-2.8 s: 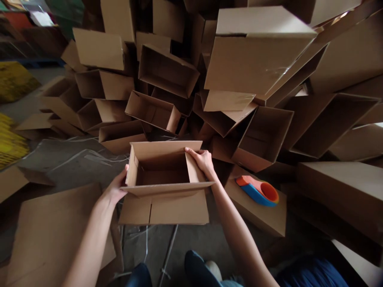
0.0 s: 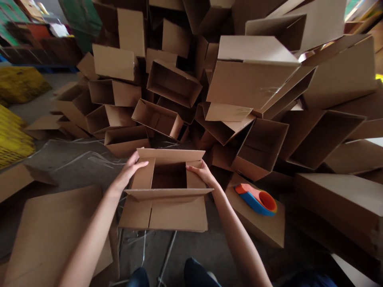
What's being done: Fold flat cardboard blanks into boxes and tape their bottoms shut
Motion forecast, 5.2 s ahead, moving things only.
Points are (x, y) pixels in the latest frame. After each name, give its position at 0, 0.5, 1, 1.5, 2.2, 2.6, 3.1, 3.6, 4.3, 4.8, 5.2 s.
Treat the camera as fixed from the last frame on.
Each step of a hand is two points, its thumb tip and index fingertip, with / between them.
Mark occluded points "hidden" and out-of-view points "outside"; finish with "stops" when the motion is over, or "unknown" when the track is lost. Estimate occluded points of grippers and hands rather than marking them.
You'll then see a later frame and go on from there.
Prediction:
left hand: (149, 161)/(147, 153) (149, 163)/(148, 157) (149, 163)/(147, 156) (149, 163)/(147, 155) (149, 164)/(146, 158) (149, 164)/(144, 161) (146, 164)/(145, 161) (138, 160)/(144, 164) (144, 166)/(147, 158) stops
right hand: (186, 166)/(191, 159) (191, 161)/(197, 150) (200, 152)/(199, 160) (200, 150)/(195, 155) (200, 154)/(198, 159) (201, 157)/(196, 165) (195, 158)/(194, 160) (193, 167)/(199, 157) (192, 169)/(199, 156) (216, 160)/(210, 155) (152, 191)/(162, 192)

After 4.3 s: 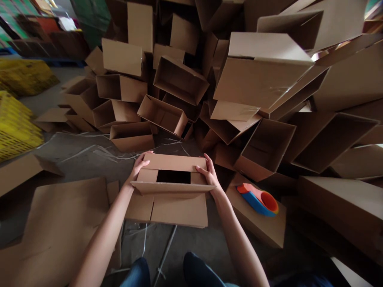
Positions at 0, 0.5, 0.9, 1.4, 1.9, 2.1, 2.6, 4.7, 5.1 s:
left hand: (150, 160)/(152, 153) (150, 160)/(152, 153) (150, 160)/(152, 154) (149, 161)/(152, 154) (148, 158)/(152, 154) (148, 158)/(152, 153) (149, 150)/(153, 156) (133, 153)/(138, 152) (136, 150)/(140, 152)
right hand: (196, 166)/(203, 153) (221, 157)/(215, 152) (157, 184)/(166, 185) (161, 172)/(172, 178) (163, 170)/(163, 153) (163, 170)/(163, 154) (163, 171)/(166, 156) (172, 150)/(175, 151) (172, 150)/(176, 154)

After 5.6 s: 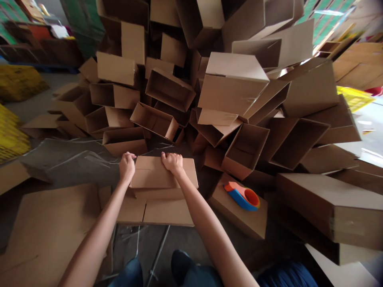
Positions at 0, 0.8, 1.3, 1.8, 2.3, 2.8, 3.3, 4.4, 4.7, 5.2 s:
blue and orange tape dispenser: (242, 196) (242, 196) (242, 196) (242, 196) (242, 196) (242, 196) hidden (146, 157) stops
left hand: (127, 153)/(133, 156) (150, 148)/(149, 153) (149, 148)/(149, 153) (149, 148)/(151, 151) (143, 168)/(144, 160) (143, 167)/(143, 159) (143, 168)/(143, 159) (143, 168)/(145, 160) (141, 168)/(143, 160) (119, 155)/(132, 165)
right hand: (163, 153)/(167, 159) (165, 152)/(166, 158) (178, 136)/(176, 131) (165, 150)/(166, 141) (167, 150)/(166, 142) (223, 178)/(226, 172) unknown

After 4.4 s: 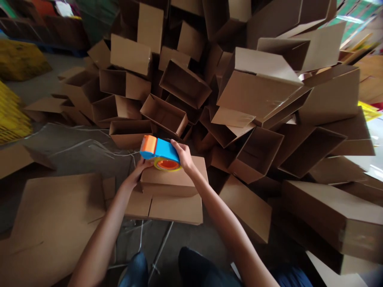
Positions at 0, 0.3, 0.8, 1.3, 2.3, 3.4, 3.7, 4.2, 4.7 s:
blue and orange tape dispenser: (163, 153) (162, 155) (163, 155) (165, 154) (161, 155) (182, 155) (184, 157) (189, 159) (189, 160)
left hand: (156, 163)/(157, 155) (153, 163)/(154, 155) (133, 147)/(144, 159) (149, 154)/(140, 163) (139, 155)/(133, 161) (122, 155)/(114, 168) (128, 156)/(121, 169) (140, 160)/(132, 170) (143, 163)/(135, 172)
right hand: (171, 139)/(180, 151) (171, 141)/(180, 153) (172, 141)/(181, 153) (172, 141)/(181, 153) (162, 168)/(170, 155) (183, 169)/(189, 157) (189, 172)/(190, 158) (204, 156)/(198, 164) (203, 157)/(197, 164)

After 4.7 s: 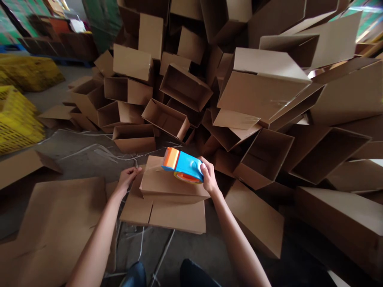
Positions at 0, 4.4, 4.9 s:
left hand: (142, 168)/(135, 177) (146, 171)/(143, 177) (147, 172)/(142, 178)

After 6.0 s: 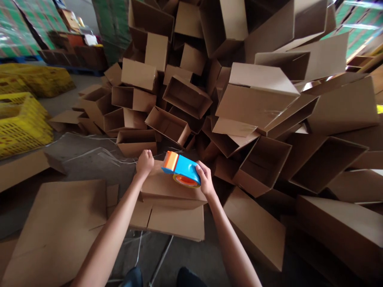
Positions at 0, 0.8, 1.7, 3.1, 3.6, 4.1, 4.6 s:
blue and orange tape dispenser: (183, 169) (189, 174) hidden hidden (228, 188) (216, 193) (249, 214)
left hand: (149, 150)/(152, 152) (153, 152)/(154, 161) (156, 153)/(154, 161) stops

